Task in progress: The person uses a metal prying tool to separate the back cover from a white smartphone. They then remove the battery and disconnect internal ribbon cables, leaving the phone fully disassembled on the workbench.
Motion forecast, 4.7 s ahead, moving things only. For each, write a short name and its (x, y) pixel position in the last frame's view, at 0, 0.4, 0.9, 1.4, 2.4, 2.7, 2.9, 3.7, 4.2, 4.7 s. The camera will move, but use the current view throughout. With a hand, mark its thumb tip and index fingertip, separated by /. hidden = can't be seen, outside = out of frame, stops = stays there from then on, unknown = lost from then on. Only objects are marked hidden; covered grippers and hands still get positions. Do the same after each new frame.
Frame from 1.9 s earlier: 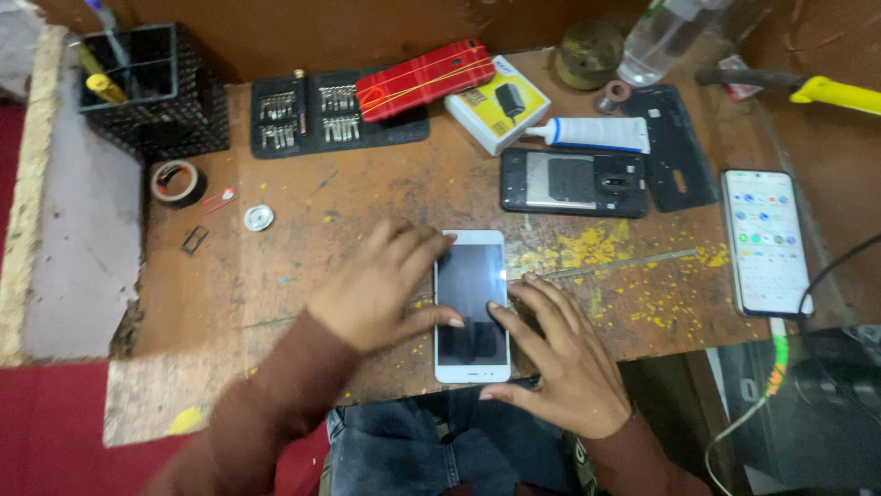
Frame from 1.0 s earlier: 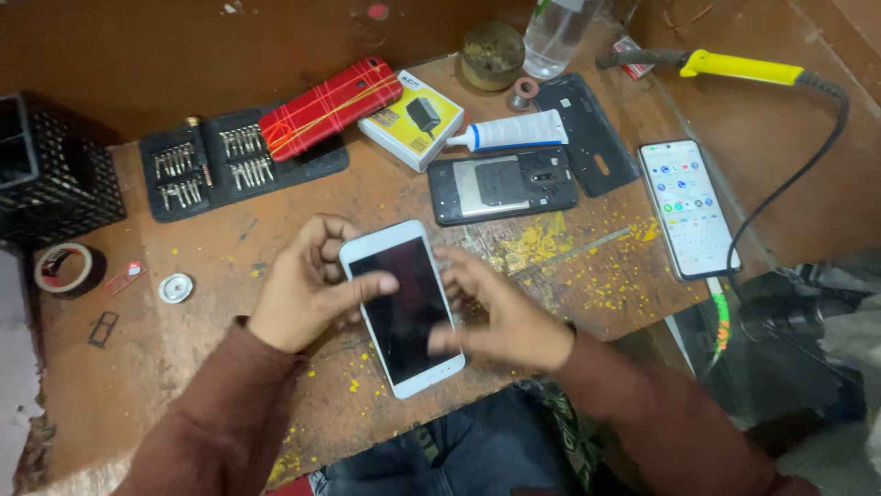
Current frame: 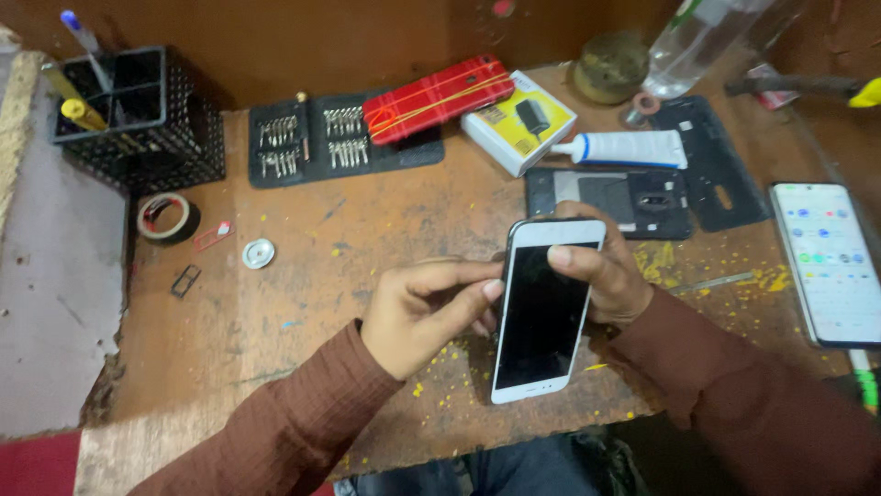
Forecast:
white smartphone: (545, 313) (538, 321) (535, 330) (544, 320) (570, 259) (544, 263) (528, 272) (535, 291) (549, 299) (537, 297)
left hand: (489, 292)/(507, 275) (483, 295)/(501, 280) (481, 288)/(500, 284) (488, 302)/(505, 308) (492, 330)/(520, 284) (483, 304)/(496, 272) (476, 307)/(485, 272) (479, 316)/(492, 270) (490, 340)/(494, 308) (486, 350)/(496, 301)
right hand: (554, 257)/(552, 254) (551, 268)/(548, 262) (541, 283)/(521, 278) (564, 253)/(548, 258) (634, 191)/(580, 173) (521, 306)/(580, 175) (527, 315)/(565, 174) (487, 367)/(579, 213) (497, 365)/(629, 228) (502, 322)/(579, 232)

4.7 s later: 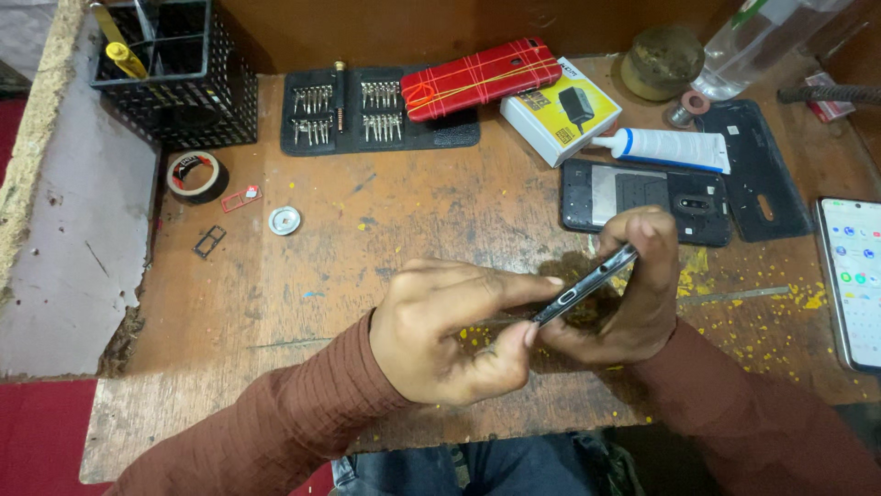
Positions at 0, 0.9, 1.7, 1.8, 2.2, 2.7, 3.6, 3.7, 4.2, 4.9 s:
white smartphone: (585, 287) (570, 296) (560, 308) (558, 305) (572, 294) (600, 267) (587, 295) (586, 297) (595, 307) (610, 337)
left hand: (530, 334)/(547, 285) (525, 318)/(556, 256) (521, 307)/(545, 252) (521, 299)/(543, 242) (514, 311)/(565, 223) (535, 339)/(570, 265) (536, 340)/(550, 298) (534, 337)/(547, 300) (540, 337)/(549, 303) (552, 369)/(580, 304)
right hand: (536, 313)/(642, 222) (539, 311)/(583, 233) (511, 344)/(563, 234) (512, 334)/(562, 234) (530, 313)/(576, 222) (554, 327)/(614, 188) (542, 347)/(615, 214) (536, 342)/(608, 218) (545, 339)/(631, 248) (592, 305)/(628, 298)

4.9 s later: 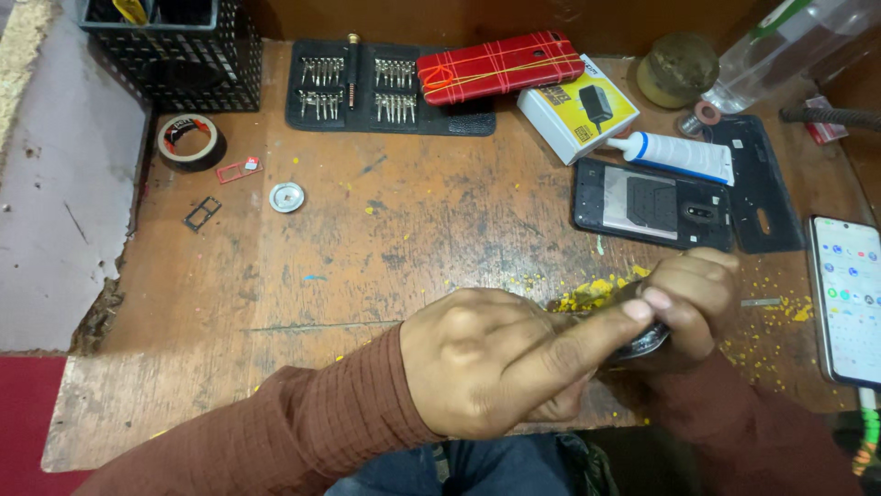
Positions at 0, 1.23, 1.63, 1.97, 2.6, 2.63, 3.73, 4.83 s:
white smartphone: (639, 335) (612, 299) (609, 279) (609, 269) (573, 321) (561, 336) (566, 293) (565, 296)
left hand: (583, 364)/(628, 298) (530, 334)/(537, 320) (517, 317)/(534, 295) (512, 308)/(522, 290) (518, 317)/(531, 310) (518, 320)/(528, 316) (477, 311)/(515, 291) (466, 319)/(492, 303)
right hand: (610, 301)/(653, 296) (540, 317)/(559, 281) (568, 291)/(573, 243) (562, 271)/(603, 248) (556, 300)/(585, 293) (550, 312)/(581, 300) (541, 316)/(591, 223) (542, 319)/(572, 247)

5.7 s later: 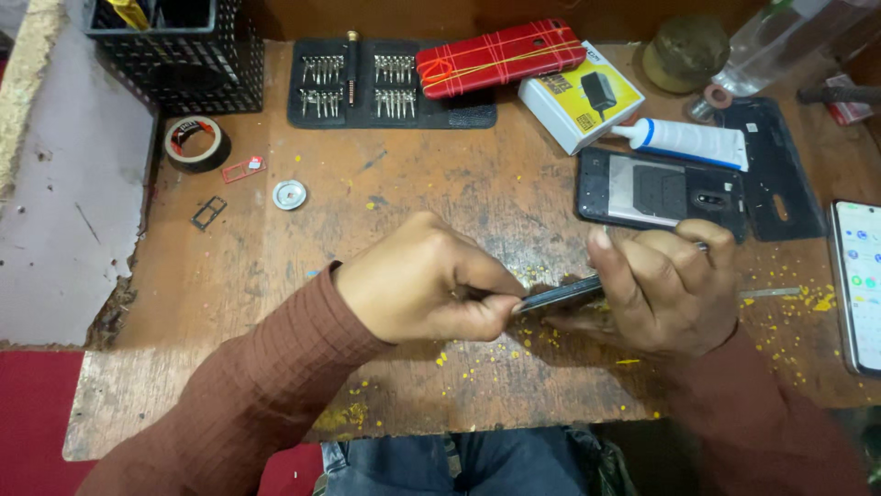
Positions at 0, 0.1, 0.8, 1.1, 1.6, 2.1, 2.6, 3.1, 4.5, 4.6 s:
white smartphone: (597, 287) (597, 288) (586, 279) (603, 247) (604, 248) (592, 266) (625, 283) (635, 301) (631, 313) (634, 315)
left hand: (505, 313)/(510, 307) (509, 303)/(518, 296) (577, 317)/(568, 275) (565, 283)/(572, 251) (564, 282)/(571, 264) (557, 286)/(570, 262) (581, 315)/(594, 275) (594, 325)/(599, 291) (607, 350)/(660, 294) (608, 354)/(661, 293)
right hand: (544, 303)/(593, 230) (552, 296)/(594, 229) (597, 249)/(613, 215) (594, 301)/(696, 169) (624, 265)/(640, 220) (617, 275)/(644, 220) (628, 309)/(663, 251) (629, 330)/(664, 268) (617, 338)/(647, 293) (622, 337)/(651, 291)

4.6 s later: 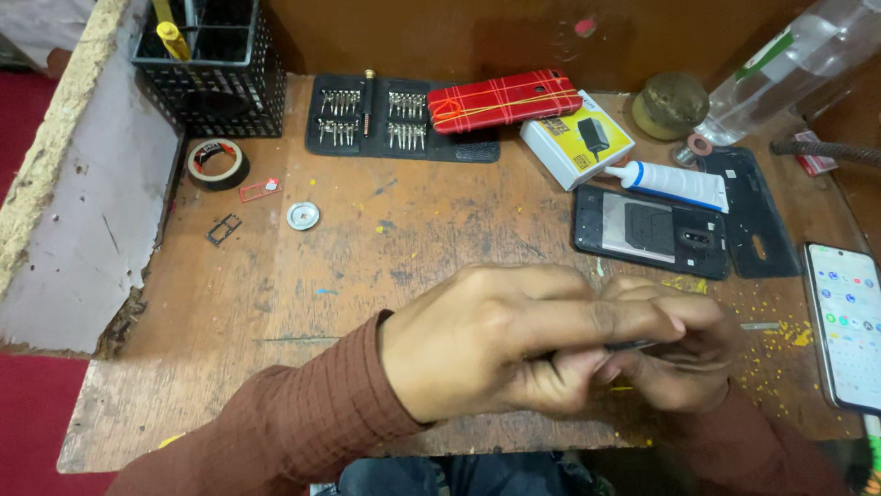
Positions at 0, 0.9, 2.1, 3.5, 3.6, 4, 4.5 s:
white smartphone: (626, 346) (559, 282) (570, 259) (559, 206) (557, 227) (579, 311) (576, 306)
left hand: (603, 380)/(650, 325) (532, 256)/(562, 206) (533, 263)/(539, 238) (490, 241)/(484, 175) (507, 236)/(503, 158) (549, 338)/(554, 252) (546, 337)/(551, 289)
right hand: (615, 367)/(641, 325) (609, 233)/(587, 216) (629, 198)/(609, 182) (576, 243)/(710, 138) (522, 312)/(626, 186) (552, 401)/(567, 246) (549, 375)/(579, 228)

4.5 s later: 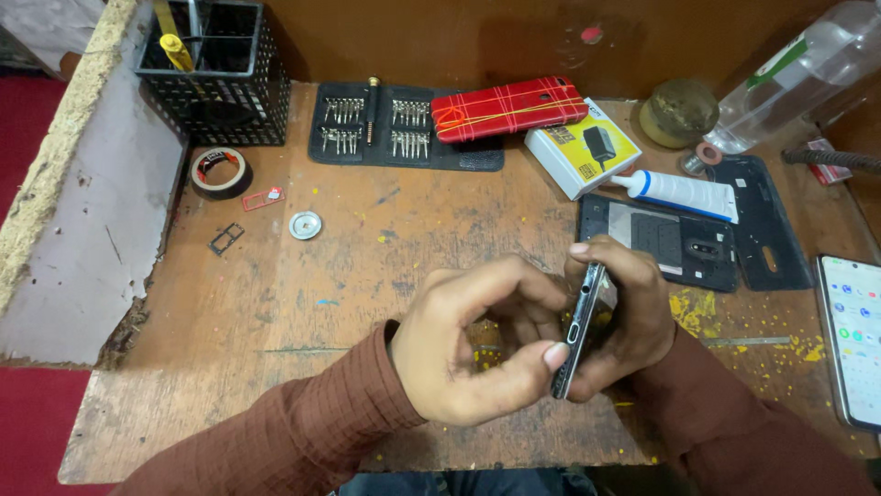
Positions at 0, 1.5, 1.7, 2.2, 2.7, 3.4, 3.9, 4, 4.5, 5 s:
white smartphone: (580, 329) (575, 261) (582, 269) (591, 282) (565, 289) (588, 282) (584, 279) (586, 279) (596, 288) (600, 292)
left hand: (549, 363)/(554, 313) (524, 291)/(549, 236) (531, 303)/(555, 248) (540, 329)/(565, 271) (511, 302)/(549, 247) (530, 324)/(571, 245) (533, 327)/(571, 242) (533, 331)/(575, 248) (535, 347)/(578, 262) (537, 350)/(583, 272)
right hand: (553, 397)/(582, 249) (536, 304)/(586, 199) (539, 309)/(591, 200) (544, 316)/(609, 216) (529, 301)/(586, 232) (546, 317)/(596, 216) (549, 321)/(602, 212) (550, 331)/(611, 214) (553, 348)/(619, 227) (556, 361)/(622, 229)

